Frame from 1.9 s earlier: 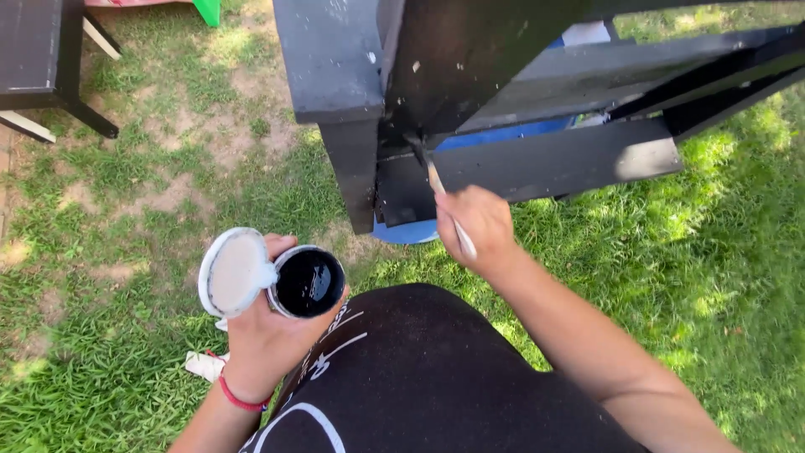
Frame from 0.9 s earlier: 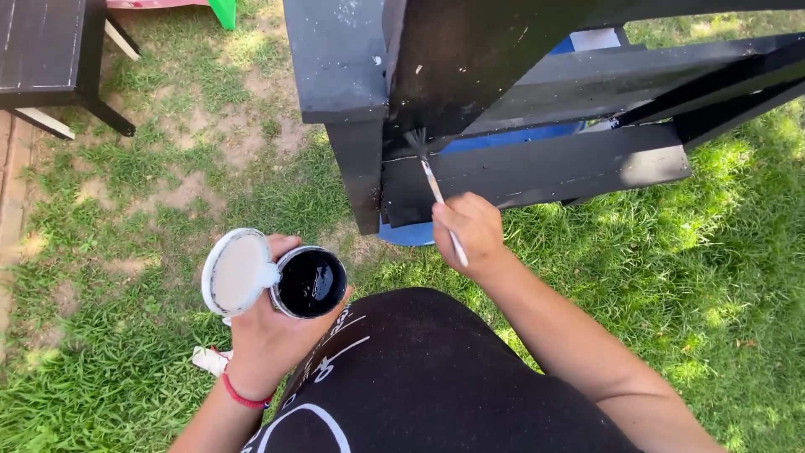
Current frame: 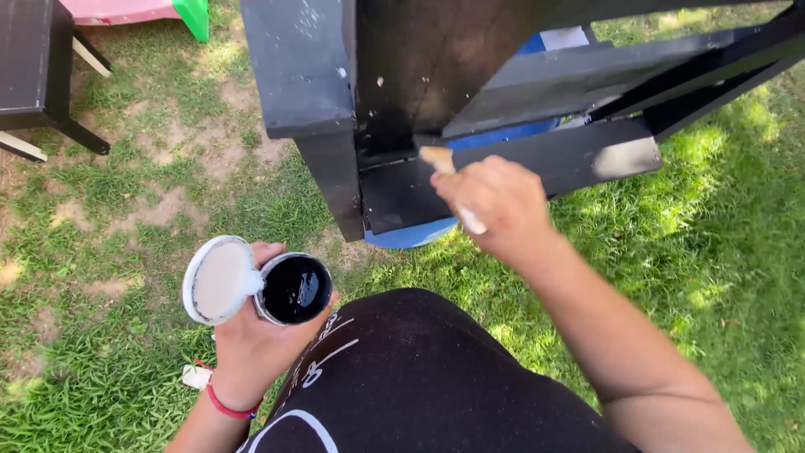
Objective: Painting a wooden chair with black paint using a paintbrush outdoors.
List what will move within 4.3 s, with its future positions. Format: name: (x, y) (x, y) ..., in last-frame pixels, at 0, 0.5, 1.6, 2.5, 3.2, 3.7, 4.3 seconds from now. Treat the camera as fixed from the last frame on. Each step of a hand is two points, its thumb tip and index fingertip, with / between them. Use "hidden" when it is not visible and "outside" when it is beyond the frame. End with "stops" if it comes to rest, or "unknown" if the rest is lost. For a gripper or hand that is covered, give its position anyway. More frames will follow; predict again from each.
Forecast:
paintbrush with pale wooden handle: (444, 167) (461, 164) (512, 192) (493, 188) (501, 141) (545, 182) (470, 198)
black paint jar with white flip lid: (292, 289) (297, 286) (284, 295) (283, 286) (282, 285) (279, 285) (275, 291)
left hand: (328, 296)/(281, 252) (331, 290)/(288, 247) (319, 297)/(272, 257) (319, 291)/(272, 247) (318, 290)/(270, 246) (313, 290)/(267, 247) (313, 295)/(265, 254)
right hand: (438, 180)/(441, 193) (461, 182)/(461, 178) (529, 214)/(533, 203) (500, 216)/(501, 203) (514, 142)/(510, 133) (565, 189)/(567, 181) (482, 207)/(474, 199)

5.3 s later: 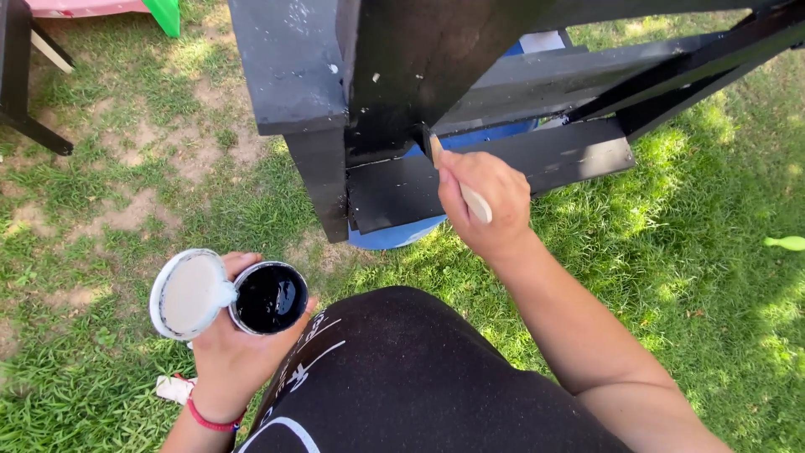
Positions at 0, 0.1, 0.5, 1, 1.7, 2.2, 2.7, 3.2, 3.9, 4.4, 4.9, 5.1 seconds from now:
paintbrush with pale wooden handle: (443, 162) (442, 159) (449, 181) (443, 186) (465, 186) (458, 173) (453, 179) (404, 182) (445, 197) (418, 195) (429, 166) (452, 169)
right hand: (447, 168)/(445, 163) (443, 162)/(443, 159) (455, 187)/(455, 177) (447, 191)/(444, 185) (472, 195)/(471, 184) (454, 186)/(465, 177) (447, 212)/(451, 190) (397, 194)/(398, 183) (443, 221)/(441, 210) (412, 214)/(416, 204) (421, 181)/(425, 175) (450, 189)/(449, 176)

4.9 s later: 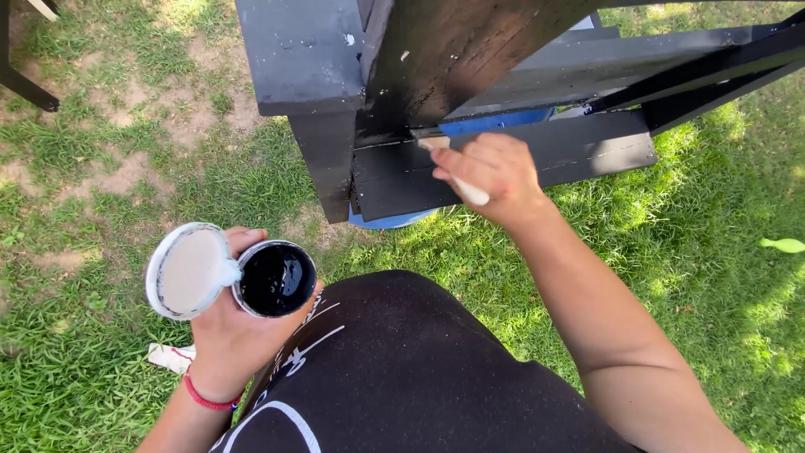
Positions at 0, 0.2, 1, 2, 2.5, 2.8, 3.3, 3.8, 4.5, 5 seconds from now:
paintbrush with pale wooden handle: (440, 152) (467, 158) (460, 282) (447, 271) (401, 293) (413, 295) (472, 222) (399, 181) (396, 168) (402, 165)
black paint jar with white flip lid: (273, 278) (275, 279) (326, 268) (354, 261) (360, 269) (357, 270) (327, 248) (286, 266) (274, 273) (271, 275)
left hand: (314, 283)/(262, 237) (315, 281)/(264, 236) (353, 274)/(315, 223) (343, 253)/(337, 213) (341, 246)/(342, 223) (344, 264)/(340, 222) (360, 258)/(320, 210) (321, 274)/(275, 234) (310, 279)/(261, 240) (310, 281)/(261, 241)
right hand: (430, 167)/(436, 162) (464, 180)/(464, 166) (492, 340)/(467, 299) (487, 291)/(472, 269) (410, 327)/(411, 302) (429, 330)/(432, 299) (486, 257)/(493, 239) (392, 207)/(394, 193) (389, 194)/(393, 181) (391, 198)/(398, 179)

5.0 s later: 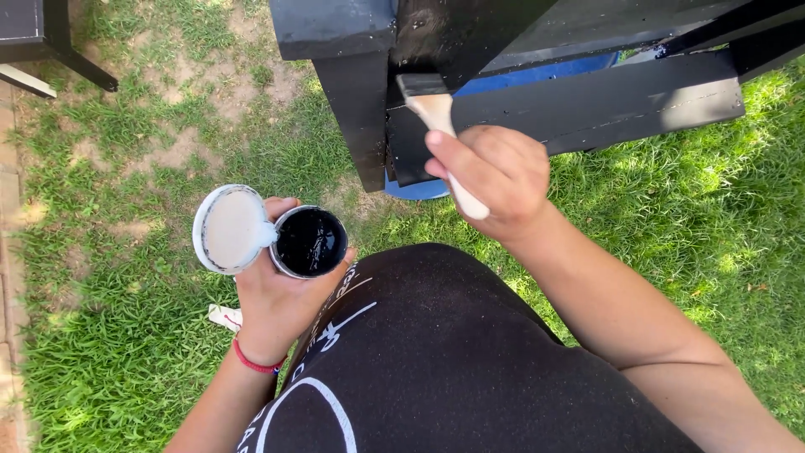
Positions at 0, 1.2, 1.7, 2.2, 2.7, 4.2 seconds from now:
paintbrush with pale wooden handle: (439, 123) (455, 112) (475, 115) (501, 95) (543, 139) (547, 145)
black paint jar with white flip lid: (307, 242) (322, 237) (317, 236) (316, 235) (318, 237) (307, 216)
left hand: (345, 248)/(296, 208) (359, 246)/(304, 198) (354, 247)/(300, 198) (347, 244)/(307, 206) (351, 246)/(315, 205) (339, 224)/(301, 185)
right hand: (427, 161)/(434, 139) (467, 135)/(462, 123) (480, 149)/(481, 137) (496, 133)/(494, 126) (577, 176)/(585, 157) (571, 214)/(594, 182)

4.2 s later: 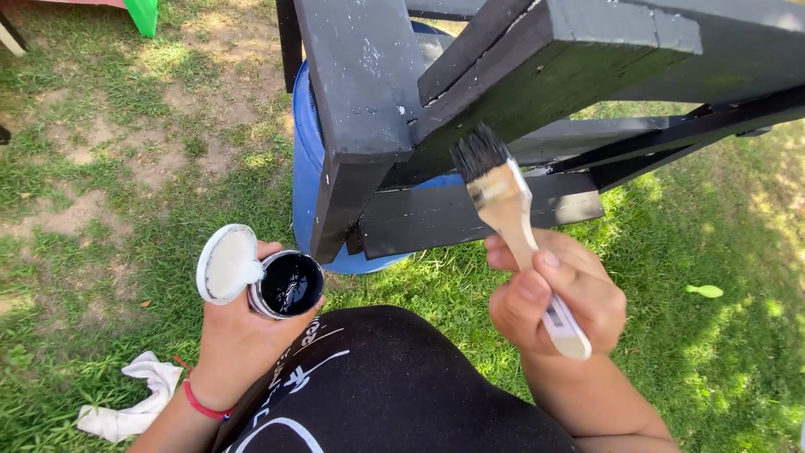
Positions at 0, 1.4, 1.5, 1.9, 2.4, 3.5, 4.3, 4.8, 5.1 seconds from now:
paintbrush with pale wooden handle: (517, 230) (416, 235) (398, 222) (403, 209) (403, 211) (414, 217) (411, 210) (410, 213) (414, 223)
black paint jar with white flip lid: (287, 284) (264, 315) (265, 318) (257, 327) (256, 326) (268, 324) (279, 317) (283, 313) (288, 313)
left hand: (317, 292)/(284, 255) (305, 325)/(255, 285) (305, 327)/(255, 288) (304, 333)/(243, 293) (306, 333)/(245, 292) (311, 329)/(255, 293) (315, 322)/(268, 284) (319, 323)/(273, 280) (322, 323)/(275, 278)
right hand: (535, 277)/(550, 255) (423, 258)/(414, 248) (403, 243)/(394, 233) (405, 231)/(398, 218) (402, 235)/(396, 223) (415, 234)/(408, 226) (407, 228)/(400, 216) (435, 246)/(406, 213) (416, 237)/(428, 229)

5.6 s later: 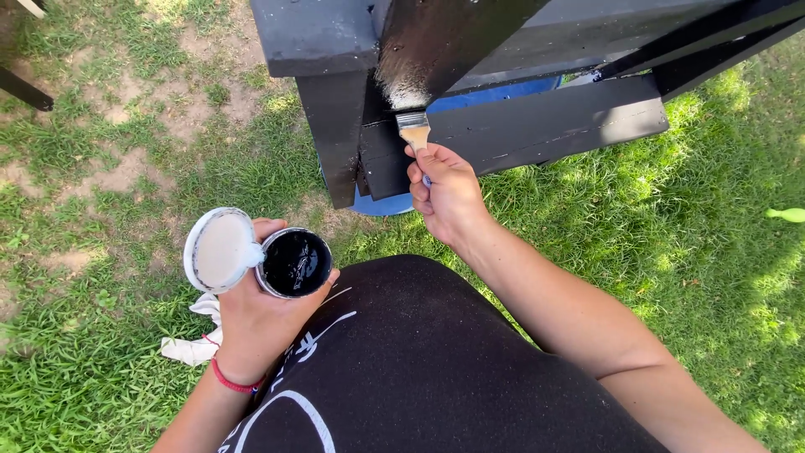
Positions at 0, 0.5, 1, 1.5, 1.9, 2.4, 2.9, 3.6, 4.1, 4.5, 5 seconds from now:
paintbrush with pale wooden handle: (418, 142) (423, 140) (417, 154) (429, 144) (422, 152) (433, 132) (428, 135) (414, 133) (398, 145) (428, 144) (409, 168)
left hand: (332, 271)/(278, 226) (331, 273)/(274, 232) (330, 274)/(275, 231) (323, 277)/(267, 234) (320, 276)/(264, 237) (327, 270)/(269, 228) (329, 267)/(276, 220) (335, 262)/(285, 217) (337, 264)/(284, 212) (327, 261)/(272, 214) (334, 259)/(283, 211)
right hand: (424, 150)/(410, 150) (430, 147)/(412, 147) (424, 165)/(409, 164) (428, 158)/(429, 152) (428, 171)/(429, 169) (442, 148)/(443, 144) (435, 151)/(437, 139) (433, 154)/(418, 134) (412, 171)/(399, 146) (444, 173)/(432, 144) (418, 181)/(407, 176)

